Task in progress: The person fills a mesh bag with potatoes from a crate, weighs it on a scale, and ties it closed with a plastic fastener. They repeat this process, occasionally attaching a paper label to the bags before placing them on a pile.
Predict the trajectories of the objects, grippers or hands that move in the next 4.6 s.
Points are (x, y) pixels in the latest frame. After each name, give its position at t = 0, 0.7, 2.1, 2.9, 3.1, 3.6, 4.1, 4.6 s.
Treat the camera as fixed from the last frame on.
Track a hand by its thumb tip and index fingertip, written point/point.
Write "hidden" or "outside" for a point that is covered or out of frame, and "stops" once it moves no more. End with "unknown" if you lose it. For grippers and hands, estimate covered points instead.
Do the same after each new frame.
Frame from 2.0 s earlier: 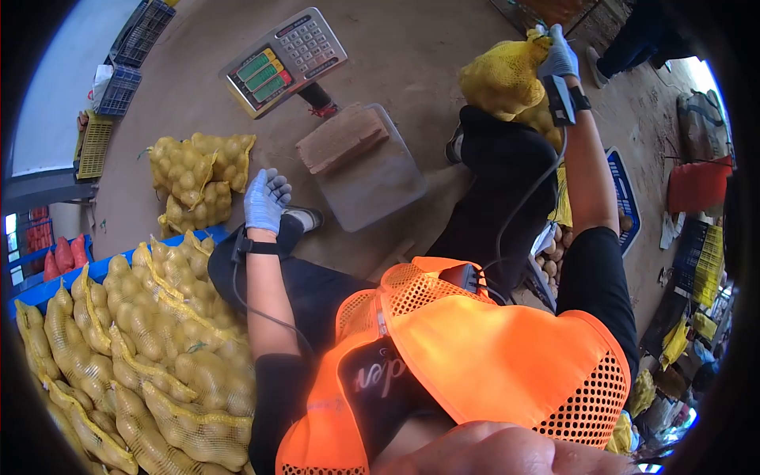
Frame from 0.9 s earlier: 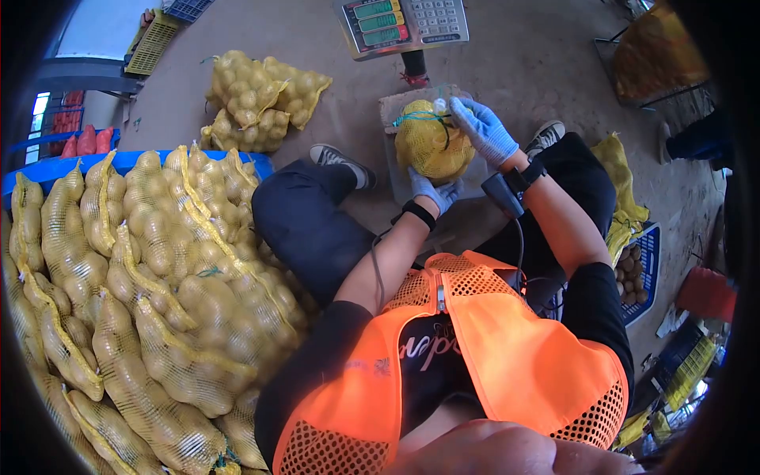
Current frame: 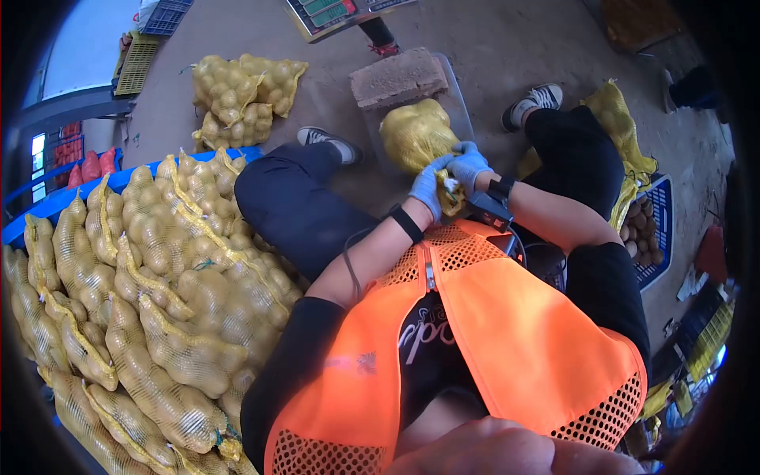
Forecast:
yellow mesh bag of potatoes: (419, 138) (408, 116) (407, 102) (405, 99) (405, 98) (401, 97) (391, 98) (390, 98)
left hand: (443, 156)/(462, 159) (360, 80)/(349, 83) (368, 42)/(351, 41) (359, 51)/(347, 44) (375, 88)/(344, 64) (337, 84)/(326, 67) (340, 82)/(336, 75) (357, 102)/(350, 81)
right hand: (445, 167)/(460, 150) (424, 91)/(435, 80) (401, 38)/(440, 27) (433, 36)/(428, 47) (438, 37)/(434, 45) (437, 35)/(434, 45) (433, 39)/(428, 49) (430, 40)/(426, 49)

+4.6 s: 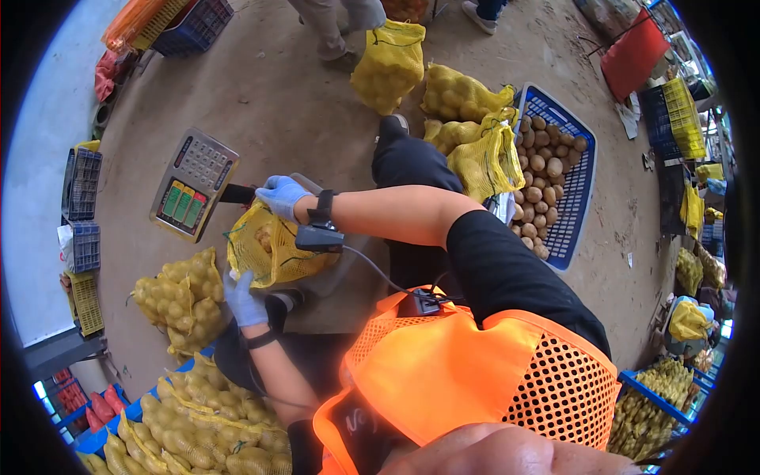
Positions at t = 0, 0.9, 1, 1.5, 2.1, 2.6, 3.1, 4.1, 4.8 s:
brown potato: hidden hidden hidden hidden hidden hidden hidden (292, 142) (281, 202)
left hand: (248, 273)/(235, 260) (240, 270)/(233, 257) (228, 268)/(228, 260) (218, 286)/(230, 281) (210, 331)/(207, 332) (210, 329)/(207, 334) (210, 344)/(209, 346) (241, 267)/(248, 268) (230, 269)/(241, 272)
right hand: (257, 193)/(263, 198) (249, 202)/(262, 193) (245, 203)/(262, 186) (340, 192)/(342, 174) (545, 208)/(550, 205) (534, 198)/(534, 182) (524, 198)/(532, 184) (260, 236)/(243, 192) (256, 236)/(249, 208)

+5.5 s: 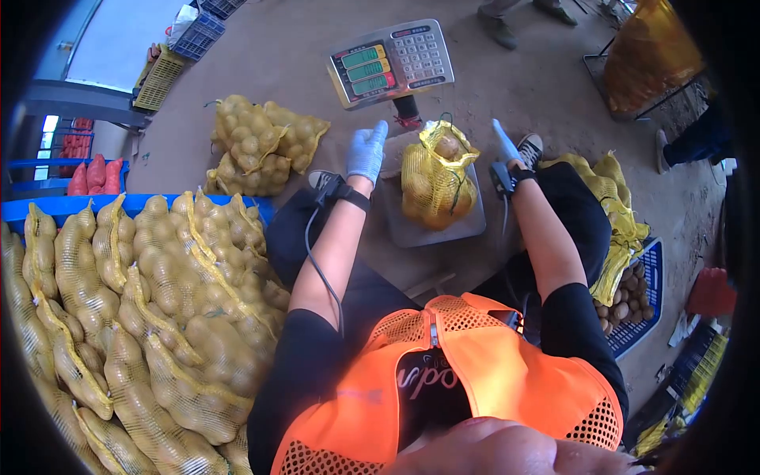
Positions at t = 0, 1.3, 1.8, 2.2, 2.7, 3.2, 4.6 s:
yellow mesh bag of potatoes: (437, 178) (447, 187) (439, 190) (438, 187) (439, 188) (437, 188) (440, 196)
white paper label: hidden hidden hidden (572, 300) (579, 304) (582, 303) (614, 307)
left hand: (384, 122)/(380, 134) (363, 165)/(356, 154) (363, 164)/(352, 151) (364, 167)/(351, 154) (367, 168)/(356, 157) (369, 173)/(360, 160) (361, 174)/(334, 166)
right hand: (480, 120)/(476, 137) (490, 167)/(492, 160) (586, 313)/(586, 316) (559, 308)/(566, 309) (569, 321)/(571, 323) (569, 310)/(568, 305) (641, 315)/(636, 304)

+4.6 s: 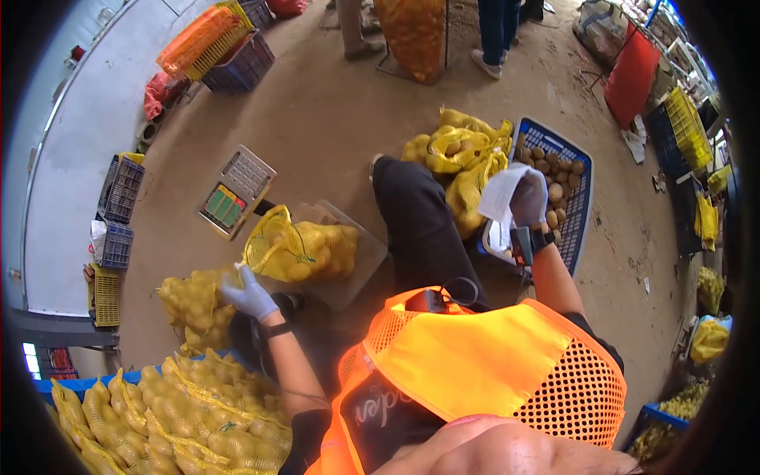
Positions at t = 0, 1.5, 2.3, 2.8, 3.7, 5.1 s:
yellow mesh bag of potatoes: (299, 248) (283, 259) (300, 251) (300, 243) (291, 245) (291, 245)
white paper label: (503, 195) (213, 281) (262, 221) (305, 245) (306, 252) (306, 252)
left hand: (241, 269)/(225, 274) (200, 289)/(197, 284) (268, 226)/(262, 225) (303, 257)/(302, 256) (241, 248)/(227, 236) (224, 279)/(228, 283)
right hand: (527, 172)/(514, 171) (534, 228)/(536, 224) (288, 218)/(293, 221) (296, 206)/(295, 213) (281, 189)/(292, 199) (303, 151)/(317, 147)

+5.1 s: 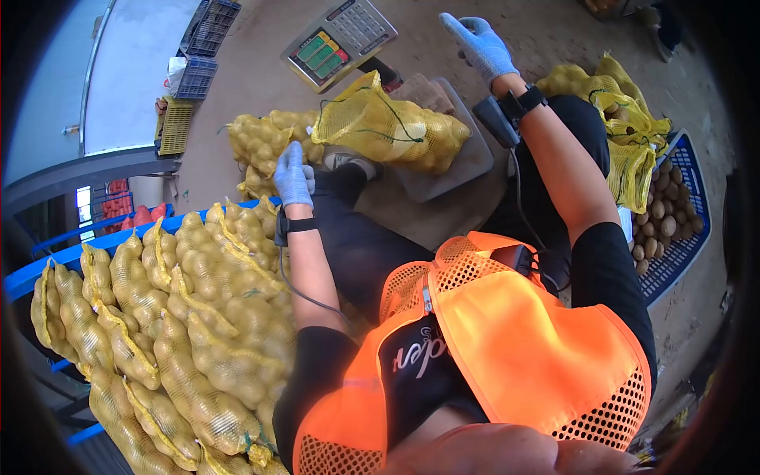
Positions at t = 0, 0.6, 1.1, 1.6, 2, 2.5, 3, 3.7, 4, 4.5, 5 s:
yellow mesh bag of potatoes: (392, 128) (386, 126) (384, 124) (390, 130) (394, 131) (397, 123) (419, 117) (405, 129) (411, 126) (406, 139) (409, 148)
left hand: (297, 143)/(300, 146) (410, 159)/(406, 143) (408, 146)/(412, 132) (210, 58)/(218, 58) (187, 60)/(192, 60) (457, 116)/(456, 108) (392, 158)/(394, 165) (355, 113)/(354, 121) (375, 95)/(372, 95) (348, 115)/(352, 117) (369, 99)/(365, 98)
right hand: (444, 22)/(462, 24) (434, 30)/(436, 39) (431, 39)/(434, 47) (400, 114)/(410, 90) (375, 120)/(384, 121) (377, 109)/(382, 115) (381, 130)/(381, 115) (388, 95)/(381, 102) (370, 105)/(378, 115) (392, 122)/(394, 105) (373, 106)/(372, 126)

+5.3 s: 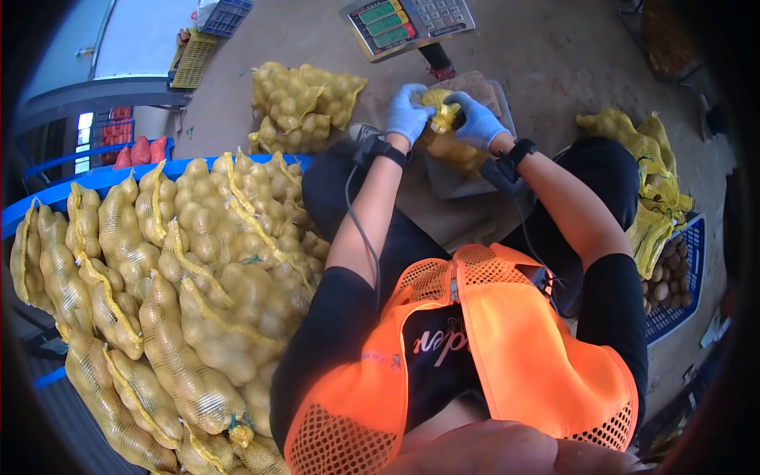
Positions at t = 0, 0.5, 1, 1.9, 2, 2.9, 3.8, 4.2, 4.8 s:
yellow mesh bag of potatoes: (451, 133) (462, 130) (464, 131) (346, 125) (287, 119) (241, 120) stops
yellow mesh bag of potatoes: (652, 234) (652, 234) (652, 234) (652, 234) (652, 234) (658, 177) (537, 157) (479, 175) (422, 139)
white paper label: hidden hidden hidden (316, 154) (250, 154) hidden hidden hidden hidden
left hand: (434, 107)/(425, 95) (453, 121)/(456, 122) (433, 113)/(441, 115) (307, 174)/(330, 145) (252, 180)/(269, 149) (348, 107)/(361, 110) (431, 119)/(464, 123) (423, 164)/(436, 172) (420, 158)/(458, 150)
right hand: (452, 129)/(448, 107) (447, 98)/(446, 100) (443, 103)/(441, 102) (263, 207)/(256, 171) (231, 235)/(201, 186) (672, 149)/(664, 145) (693, 107)/(664, 69) (506, 76)/(483, 66) (448, 149)/(449, 151)

